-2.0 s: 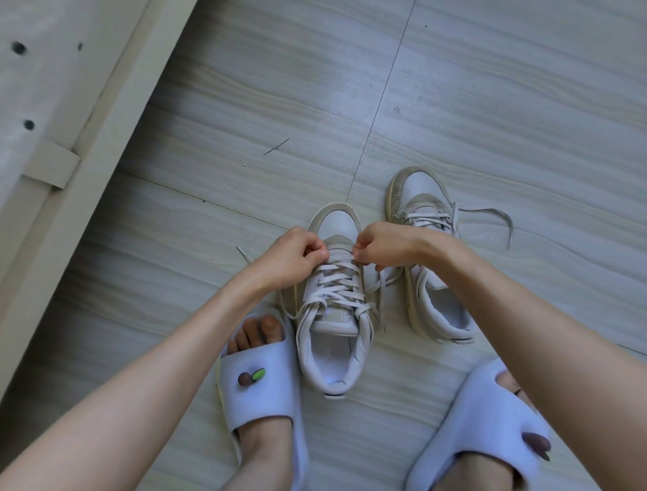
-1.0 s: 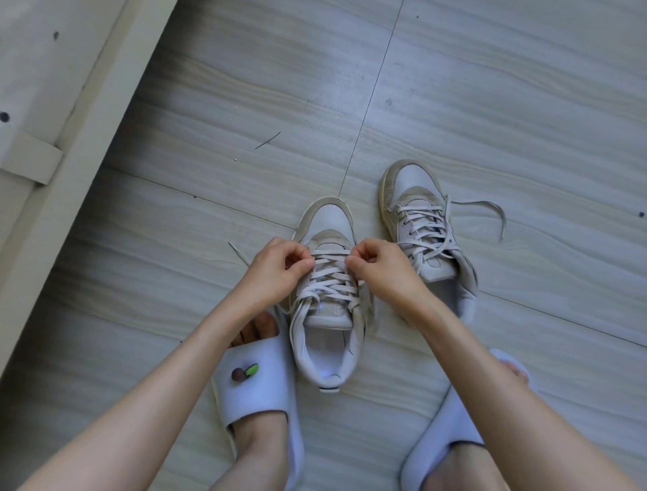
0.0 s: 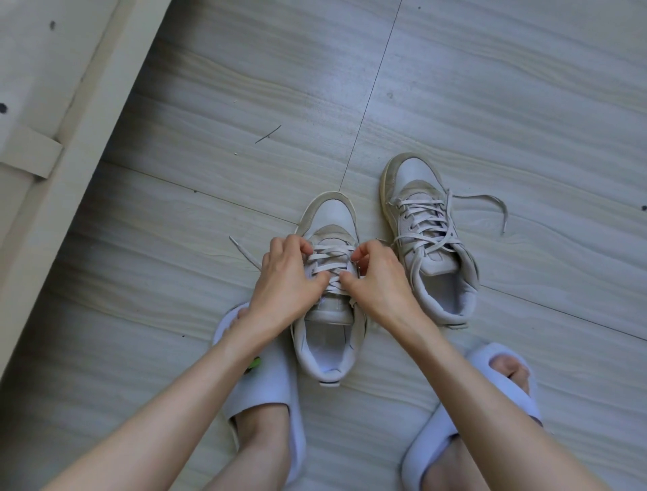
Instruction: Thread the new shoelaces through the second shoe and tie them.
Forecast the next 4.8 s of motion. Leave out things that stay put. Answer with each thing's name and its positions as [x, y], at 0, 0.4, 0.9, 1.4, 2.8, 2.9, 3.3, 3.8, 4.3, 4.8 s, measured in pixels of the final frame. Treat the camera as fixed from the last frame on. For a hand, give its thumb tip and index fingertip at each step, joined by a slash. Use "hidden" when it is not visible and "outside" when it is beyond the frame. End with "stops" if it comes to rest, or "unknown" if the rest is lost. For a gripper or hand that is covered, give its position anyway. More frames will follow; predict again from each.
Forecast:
left hand: [325, 271]/[309, 249] [312, 272]/[314, 268] [317, 265]/[315, 256] [310, 269]/[308, 273] [306, 273]/[308, 275] [306, 274]/[308, 275] [305, 269]/[306, 275] [324, 273]/[310, 269] [311, 277]/[310, 281] [317, 259]/[303, 258]
right hand: [343, 269]/[351, 255] [351, 273]/[348, 271] [353, 260]/[354, 266] [340, 275]/[353, 283] [354, 297]/[365, 307] [356, 291]/[362, 303] [349, 266]/[354, 271] [342, 282]/[354, 286] [356, 275]/[359, 285] [347, 265]/[358, 274]

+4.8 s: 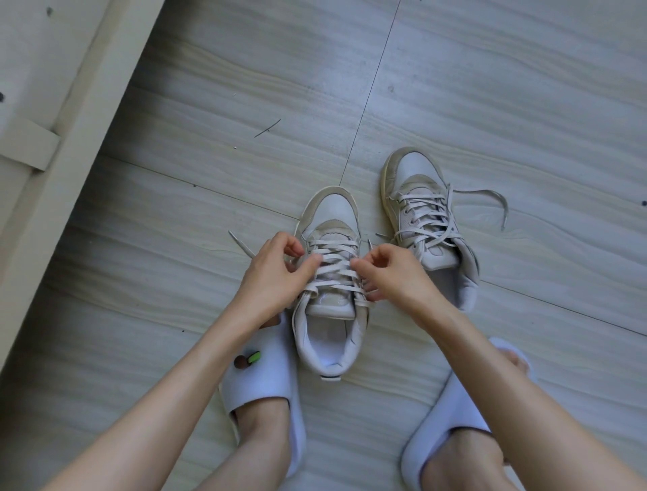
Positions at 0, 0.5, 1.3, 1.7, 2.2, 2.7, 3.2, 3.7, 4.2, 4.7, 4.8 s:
left hand: [318, 253]/[304, 252] [309, 265]/[306, 243] [319, 259]/[320, 257] [314, 262]/[310, 254] [317, 271]/[316, 267] [309, 272]/[312, 276] [317, 277]/[309, 270] [309, 274]/[305, 253] [328, 288]/[318, 276] [313, 283]/[311, 284] [309, 286]/[310, 287]
right hand: [348, 259]/[359, 269] [356, 269]/[354, 264] [354, 264]/[348, 256] [350, 264]/[361, 265] [339, 278]/[353, 280] [361, 285]/[369, 293] [356, 275]/[365, 274] [352, 276]/[356, 272] [344, 292]/[350, 286] [358, 292]/[364, 296] [360, 295]/[368, 298]

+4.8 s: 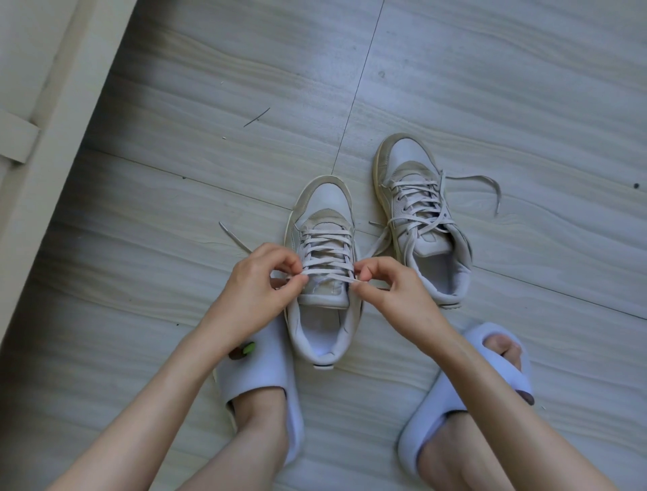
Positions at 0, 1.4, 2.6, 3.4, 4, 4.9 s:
white flat shoelace: [328, 261] [342, 258] [304, 228] [328, 242] [333, 243] [325, 266]
left hand: [302, 276]/[303, 276] outside/[370, 0] [303, 149]/[312, 155] [329, 259]/[331, 263] [323, 216]/[333, 206] [251, 247]/[248, 230]
right hand: [353, 283]/[361, 286] [421, 10]/[395, 65] [300, 236]/[304, 250] [338, 200]/[328, 222] [341, 221]/[333, 217] [390, 257]/[408, 285]

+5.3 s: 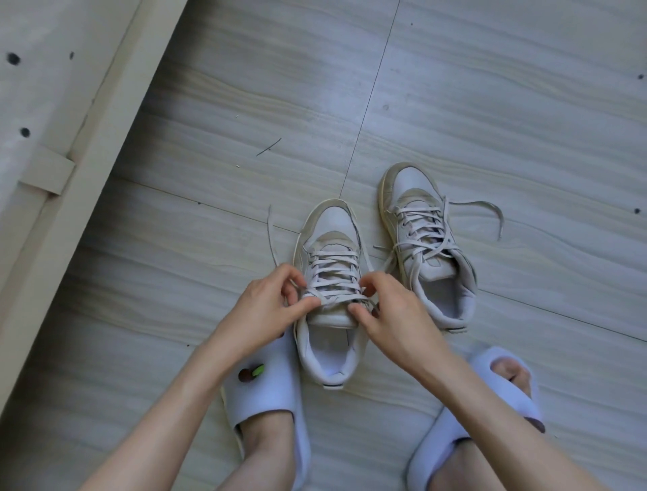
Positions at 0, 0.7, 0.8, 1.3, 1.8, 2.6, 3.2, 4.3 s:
white and beige sneaker: [332, 295] [332, 295] [332, 295] [332, 295] [332, 295] [332, 295] [332, 295] [304, 225]
white flat shoelace: [334, 289] [334, 287] [334, 286] [328, 281] [333, 278] [336, 280] [332, 291] [306, 210]
left hand: [320, 297]/[306, 287] [317, 291]/[305, 293] [317, 290]/[304, 295] [304, 263]/[325, 257] [331, 271]/[341, 260] [326, 284]/[326, 280] [276, 290]/[277, 284] [292, 228]/[272, 195]
right hand: [351, 298]/[358, 278] [369, 278]/[374, 275] [367, 269]/[376, 271] [335, 273]/[343, 275] [328, 276]/[341, 276] [344, 283]/[348, 285] [383, 302]/[385, 310] [335, 226]/[327, 218]

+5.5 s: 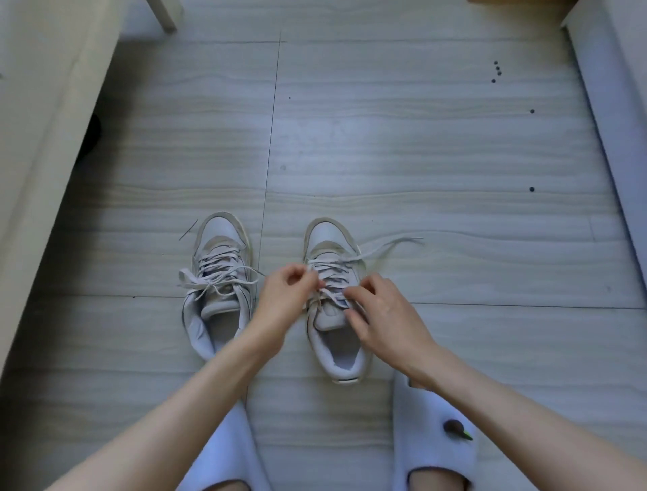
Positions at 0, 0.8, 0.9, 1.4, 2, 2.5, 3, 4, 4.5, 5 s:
white and beige sneaker: [335, 300] [335, 304] [335, 307] [333, 314] [338, 312] [345, 310] [347, 309] [341, 297] [353, 291] [353, 291]
white flat shoelace: [333, 280] [330, 286] [331, 289] [335, 294] [335, 292] [343, 285] [350, 286] [349, 281] [359, 273] [358, 273]
left hand: [316, 270]/[321, 279] [314, 303]/[316, 306] [314, 303]/[314, 310] [308, 294]/[311, 295] [309, 300]/[312, 295] [347, 317]/[348, 308] [354, 312]/[348, 312] [312, 322]/[295, 342] [351, 303]/[347, 307] [344, 287]/[338, 297]
right hand: [349, 308]/[347, 298] [352, 296]/[349, 294] [353, 300]/[350, 302] [357, 302]/[355, 305] [363, 281]/[360, 278] [360, 300]/[363, 307] [385, 284]/[387, 289] [378, 285]/[365, 299] [358, 306]/[361, 306] [360, 304]/[368, 309]

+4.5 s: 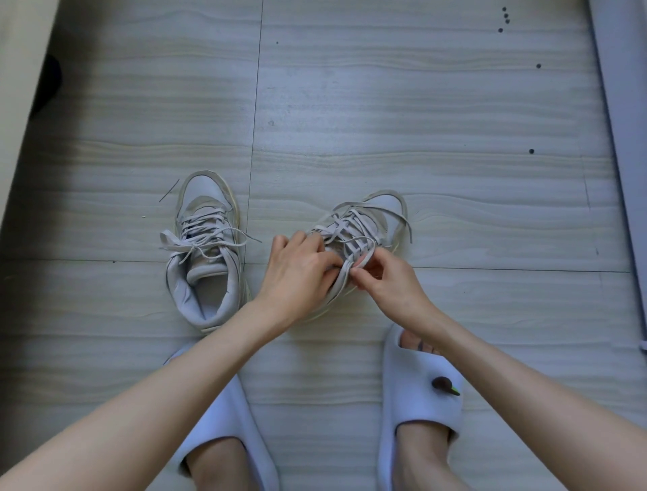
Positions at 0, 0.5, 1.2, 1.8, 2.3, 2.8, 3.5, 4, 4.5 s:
white and beige sneaker: [346, 253] [346, 253] [343, 247] [335, 278] [332, 279] [331, 280] [330, 292] [338, 295] [339, 292]
white flat shoelace: [353, 235] [351, 235] [345, 230] [334, 263] [330, 266] [327, 268] [329, 274] [336, 275] [337, 271]
left hand: [345, 265]/[340, 270] [337, 249]/[331, 260] [304, 238]/[301, 243] [309, 267]/[309, 276] [308, 265]/[306, 279] [309, 270]/[308, 276] [318, 266]/[315, 273] [325, 265]/[326, 280] [320, 250]/[309, 275]
right hand: [351, 268]/[354, 269] [353, 267]/[361, 271] [385, 229]/[386, 233] [371, 261]/[379, 262] [368, 251]/[378, 272] [342, 268]/[344, 268] [342, 259]/[342, 266] [345, 252]/[357, 276] [345, 237]/[356, 273]

